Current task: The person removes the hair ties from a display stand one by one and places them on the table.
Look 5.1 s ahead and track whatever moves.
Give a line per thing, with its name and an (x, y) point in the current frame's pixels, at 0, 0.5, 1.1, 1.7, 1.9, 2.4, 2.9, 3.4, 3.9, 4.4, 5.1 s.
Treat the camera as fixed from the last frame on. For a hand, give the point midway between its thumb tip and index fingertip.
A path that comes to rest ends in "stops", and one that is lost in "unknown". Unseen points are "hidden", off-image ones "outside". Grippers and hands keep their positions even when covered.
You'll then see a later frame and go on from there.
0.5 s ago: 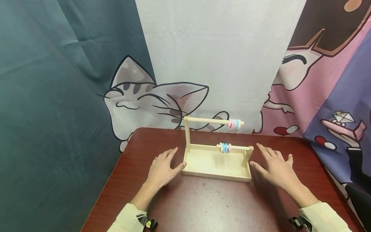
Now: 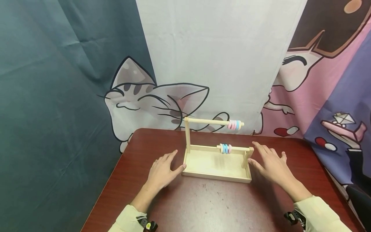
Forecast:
left hand: (181, 158) (180, 160) (180, 161) (181, 161) (181, 160) (183, 159) (191, 157) (198, 155) (204, 152) (213, 152) (221, 149)

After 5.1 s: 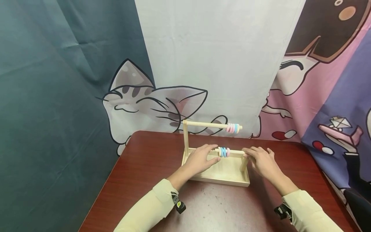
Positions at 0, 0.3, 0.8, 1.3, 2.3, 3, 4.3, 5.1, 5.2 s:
cream hair tie: (220, 151) (220, 152) (218, 151) (215, 150) (200, 156) (195, 179) (195, 194) stops
left hand: (219, 152) (221, 152) (220, 151) (217, 150) (202, 158) (196, 182) (196, 201) stops

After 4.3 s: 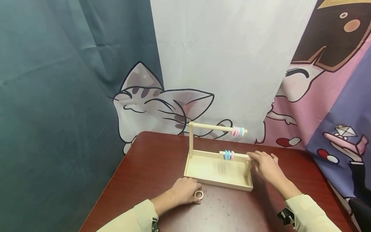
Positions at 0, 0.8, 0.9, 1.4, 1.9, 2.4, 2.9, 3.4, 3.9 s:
left hand: (199, 201) (201, 200) (201, 200) (206, 185) (208, 171) (211, 164) (212, 160) (214, 157) (218, 155)

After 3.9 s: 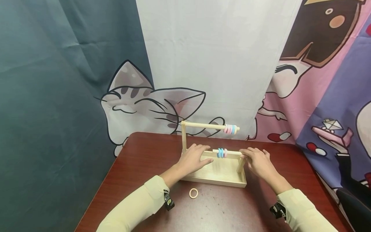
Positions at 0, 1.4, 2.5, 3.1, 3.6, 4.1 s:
blue hair tie: (220, 153) (220, 153) (214, 152) (208, 152) (203, 157) (202, 165)
left hand: (212, 154) (220, 153) (214, 153) (208, 153) (203, 158) (204, 165)

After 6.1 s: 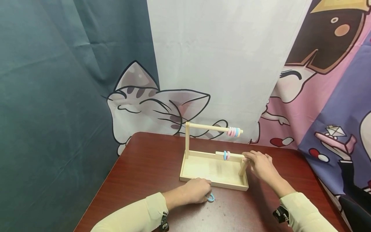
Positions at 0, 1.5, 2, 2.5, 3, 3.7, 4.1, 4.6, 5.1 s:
left hand: (205, 200) (212, 179) (210, 163) (213, 155) (218, 154) (225, 155) (227, 155) (225, 154) (221, 153)

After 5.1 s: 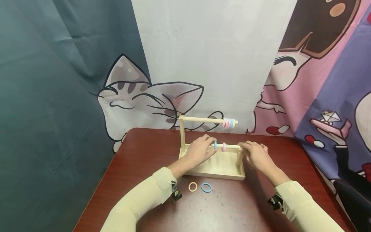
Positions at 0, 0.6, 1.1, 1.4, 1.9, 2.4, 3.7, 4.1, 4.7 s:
blue hair tie: (216, 146) (210, 146) (207, 147) (206, 150) (206, 156) (210, 164) (219, 182) (220, 186) (219, 186)
left hand: (217, 146) (211, 147) (207, 148) (207, 151) (207, 157) (212, 166) (220, 185) stops

